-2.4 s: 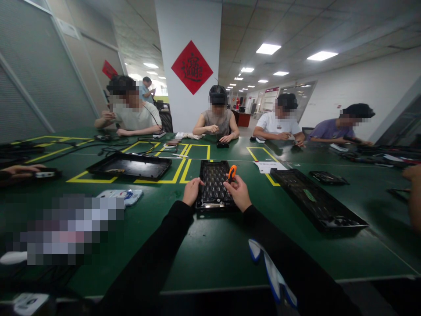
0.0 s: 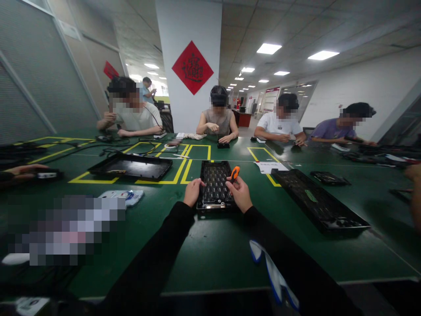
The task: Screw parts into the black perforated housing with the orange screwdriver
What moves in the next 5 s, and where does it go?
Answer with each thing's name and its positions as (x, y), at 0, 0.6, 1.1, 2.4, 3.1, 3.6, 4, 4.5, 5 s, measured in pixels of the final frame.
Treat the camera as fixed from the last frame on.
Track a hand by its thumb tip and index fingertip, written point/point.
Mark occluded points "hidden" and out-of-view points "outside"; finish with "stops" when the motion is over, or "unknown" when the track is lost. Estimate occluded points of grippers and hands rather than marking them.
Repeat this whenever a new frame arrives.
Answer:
left hand: (199, 179)/(204, 186) (199, 179)/(204, 186) (200, 180)/(204, 186) (199, 179)/(204, 186) (199, 180)/(204, 186) (199, 180)/(205, 186) (199, 180)/(204, 186) (200, 180)/(204, 186) (200, 181)/(194, 188)

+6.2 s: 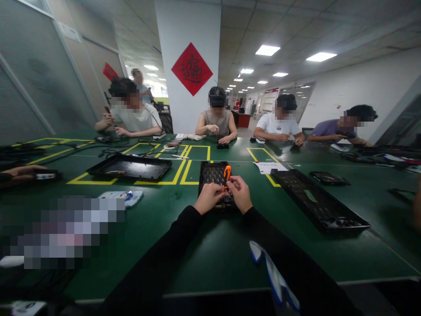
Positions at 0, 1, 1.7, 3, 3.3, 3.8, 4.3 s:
left hand: (228, 193)/(224, 196) (228, 194)/(227, 195) (227, 192)/(224, 194) (226, 194)/(225, 196) (226, 194)/(226, 196) (222, 189)/(222, 188) (199, 181)/(197, 188)
right hand: (229, 183)/(229, 179) (245, 184)/(248, 188) (227, 184)/(226, 184) (225, 187)/(224, 183) (227, 186)/(225, 182) (228, 184)/(228, 181) (232, 183)/(231, 178)

